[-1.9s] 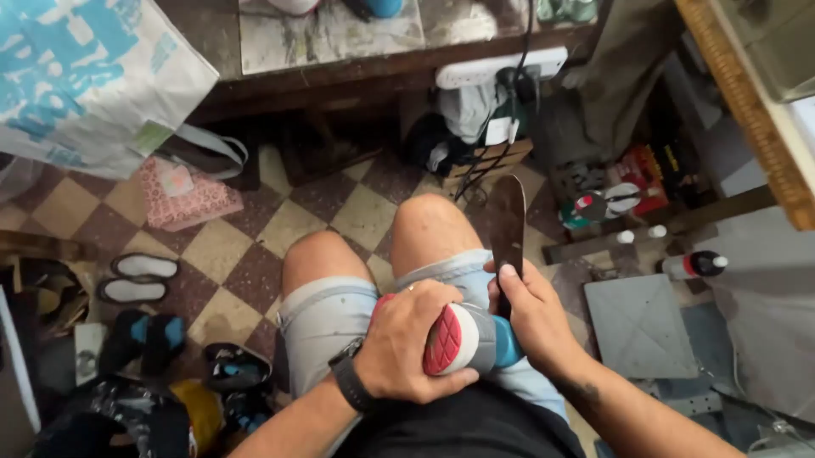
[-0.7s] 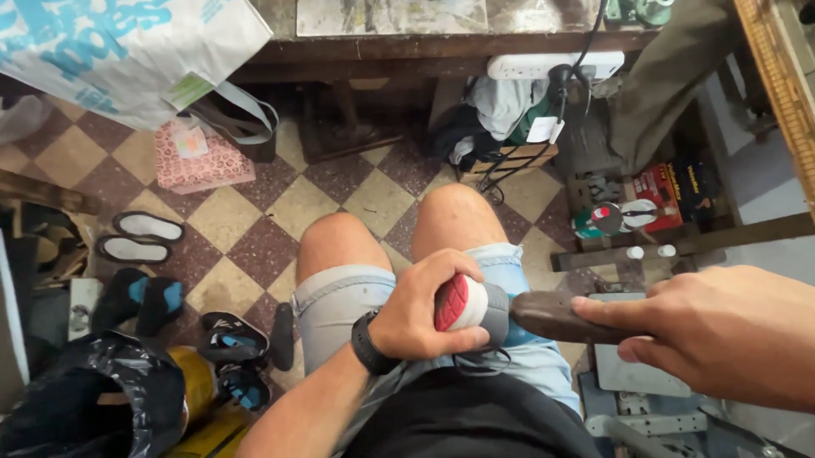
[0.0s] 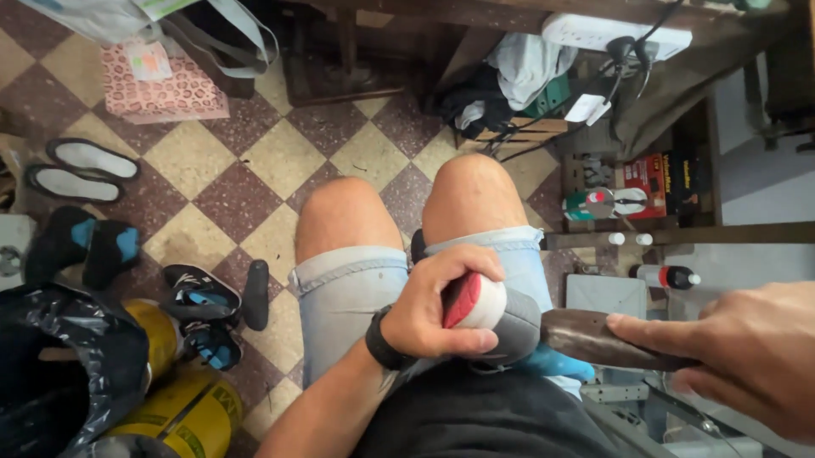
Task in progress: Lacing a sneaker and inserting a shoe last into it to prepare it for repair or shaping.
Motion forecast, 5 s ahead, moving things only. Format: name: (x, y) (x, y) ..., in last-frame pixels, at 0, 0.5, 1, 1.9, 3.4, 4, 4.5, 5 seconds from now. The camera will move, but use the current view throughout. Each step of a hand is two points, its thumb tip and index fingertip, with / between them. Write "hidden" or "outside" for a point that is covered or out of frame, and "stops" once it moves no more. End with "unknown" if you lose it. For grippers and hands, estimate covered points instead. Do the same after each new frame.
gray sneaker with red and white sole: (493, 318) (466, 287) (491, 292) (496, 353) (510, 270) (465, 307) (422, 344) (484, 343)
blue plastic shoe last: (555, 364) (523, 330) (547, 338) (539, 323) hidden (481, 299) (476, 308) (604, 368)
dark metal shoehorn: (609, 340) (557, 306) (572, 311) (659, 289) (617, 324) outside outside outside
gray shoelace: (496, 365) (474, 351) (478, 366) (484, 392) hidden hidden (420, 332) (504, 319)
left hand: (493, 338)/(496, 278) (462, 294)/(465, 240) (488, 288)/(494, 240) (569, 332)/(521, 238) (540, 273)/(519, 234) (435, 278)/(394, 206) (334, 367)/(342, 342) (419, 371)/(383, 289)
right hand: (669, 374)/(611, 318) (577, 339)/(530, 286) (607, 339)/(561, 295) (775, 219)/(700, 263) (506, 301)/(529, 326) (523, 6)/(532, 1) (515, 314)/(461, 240) (541, 312)/(543, 256)

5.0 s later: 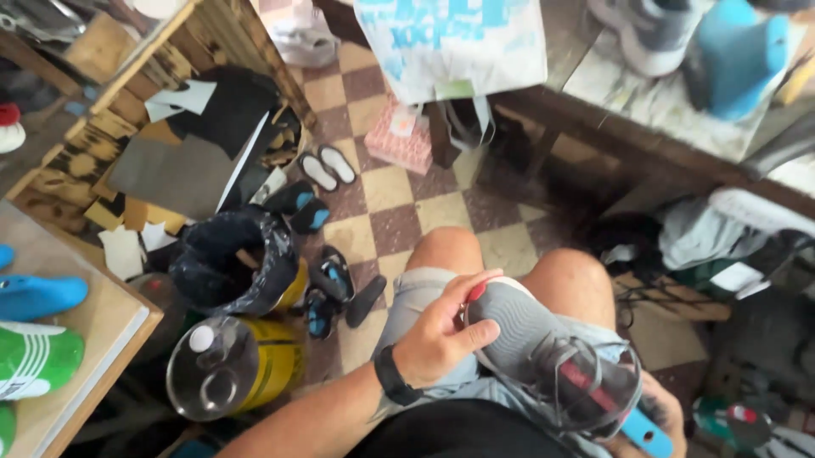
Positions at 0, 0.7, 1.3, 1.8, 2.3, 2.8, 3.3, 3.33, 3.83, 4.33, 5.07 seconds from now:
gray sneaker with red and white sole: (548, 352) (514, 285) (525, 286) (534, 296) (540, 302) (550, 291) (531, 296) (531, 297) (548, 298) stops
blue plastic shoe last: (643, 430) (522, 365) (504, 372) (519, 376) (516, 386) (520, 379) (507, 378) (507, 377) (505, 368) stops
gray shoelace: (570, 375) (513, 310) (510, 331) (516, 341) (513, 341) (517, 333) (511, 324) (511, 323) (523, 315) (511, 311) (524, 304)
left hand: (495, 327)/(497, 275) (523, 230)/(536, 217) (532, 261)/(553, 243) (550, 271)/(554, 248) (553, 264)/(561, 251) (536, 265)/(545, 240) (468, 365)/(471, 308) (466, 358)/(469, 304) (477, 325)/(474, 328) (385, 267)/(382, 268) (420, 212)/(447, 191)
right hand: (610, 421)/(635, 372) (495, 390)/(525, 340) (582, 331)/(578, 335) (548, 275)/(548, 241) (555, 269)/(544, 251) (555, 263)/(540, 246) (545, 372)/(545, 345) (548, 368)/(546, 351) (657, 343)/(630, 348) (729, 371)/(701, 373) (804, 339)/(746, 313)

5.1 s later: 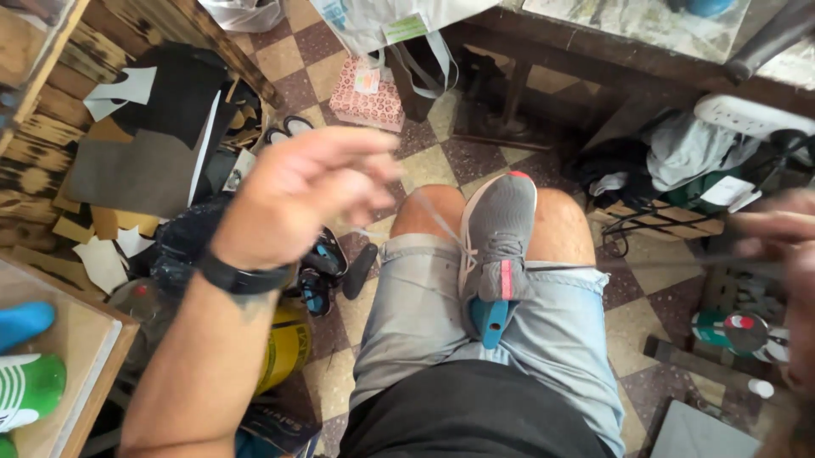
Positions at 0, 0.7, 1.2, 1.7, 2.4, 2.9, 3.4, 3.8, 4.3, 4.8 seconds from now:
gray sneaker with red and white sole: (497, 247) (497, 247) (497, 247) (497, 247) (498, 241) (504, 236) (503, 234) (505, 233) (498, 242) (498, 242)
gray shoelace: (499, 254) (524, 219) (501, 254) (716, 33) (525, 252) (518, 252) (509, 249) (509, 249) (504, 259) (495, 263)
left hand: (364, 171)/(390, 141) (511, 236)/(536, 192) (295, 191)/(310, 183) (714, 64)/(704, 70) (497, 272)/(500, 263) (499, 271)/(500, 266) (500, 268)/(501, 264) (502, 270)/(504, 262) (451, 260)/(452, 265) (209, 278)/(221, 272)
right hand: (806, 245)/(741, 225) (616, 249)/(589, 174) unknown

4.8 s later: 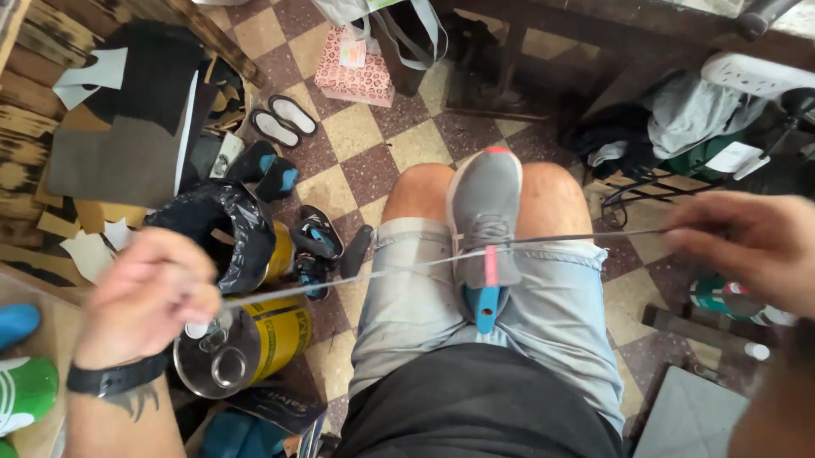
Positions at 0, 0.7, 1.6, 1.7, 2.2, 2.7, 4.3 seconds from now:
gray sneaker with red and white sole: (485, 226) hidden (495, 211) (496, 212) (494, 212) (494, 211) (487, 218)
gray shoelace: (490, 247) (559, 246) (500, 226) (501, 227) (502, 227) (503, 227) (492, 241)
left hand: (186, 276)/(198, 270) (543, 281)/(582, 234) (490, 237)/(489, 238) (487, 237)/(486, 238) (488, 238)/(487, 239) (487, 246)/(503, 240) (362, 239)/(365, 245)
right hand: (667, 242)/(657, 235) (602, 263)/(588, 249) (507, 258)/(513, 242) (508, 257)/(513, 241) (513, 248)/(512, 241) (510, 254)/(519, 238) (789, 215)/(763, 211)

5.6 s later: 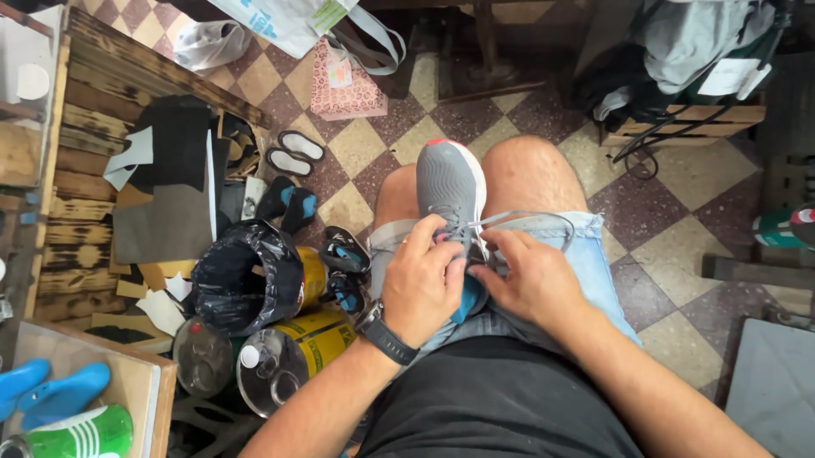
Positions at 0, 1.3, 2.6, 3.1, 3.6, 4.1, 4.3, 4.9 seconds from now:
gray sneaker with red and white sole: (452, 210) (458, 196) (424, 218) (451, 206) (456, 199) (459, 218) stops
blue plastic shoe last: (467, 299) (478, 305) (437, 298) (465, 289) (469, 288) (462, 291) stops
gray shoelace: (478, 225) (481, 222) (421, 242) (458, 224) (459, 217) (370, 253) (354, 261) (212, 243)
left hand: (462, 258)/(458, 251) (479, 246)/(477, 246) (315, 264)/(312, 265) (445, 257)/(445, 246) (458, 242)/(456, 243) (256, 297)/(259, 308) (276, 296)/(274, 309) (161, 280)/(168, 267)
right hand: (476, 273)/(480, 237) (496, 239)/(491, 212) (630, 235)/(617, 223) (497, 239)/(487, 231) (481, 246)/(476, 220) (502, 191)/(496, 171) (408, 231)/(396, 191) (229, 293)/(224, 252)

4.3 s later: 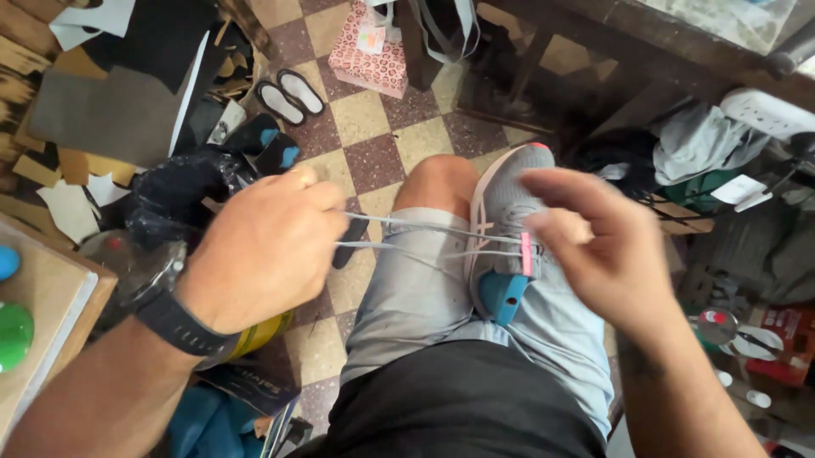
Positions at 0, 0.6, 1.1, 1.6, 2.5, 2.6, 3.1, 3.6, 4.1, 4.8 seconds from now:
gray sneaker with red and white sole: (506, 223) (506, 223) (506, 223) (508, 215) (513, 209) (513, 208) (516, 207) stops
gray shoelace: (433, 232) (432, 163) (396, 100) (455, 228) (488, 222) (487, 221) (489, 218) (485, 213) (497, 221) (525, 213)
left hand: (339, 239)/(327, 252) (325, 179)/(343, 168) (308, 75)/(337, 62) (435, 187)/(443, 195) (483, 244)/(478, 251) (483, 244)/(478, 252) (499, 255)/(497, 244) (483, 251)/(491, 212) (493, 254)/(504, 224) (521, 222)/(525, 225)
right hand: (525, 223)/(525, 180) (404, 222)/(402, 176) (410, 132)/(424, 95) (507, 252)/(507, 245) (514, 251)/(502, 233) (516, 253)/(504, 233) (511, 257)/(504, 229) (503, 255)/(501, 232) (512, 252)/(510, 243) (528, 259)/(534, 238)

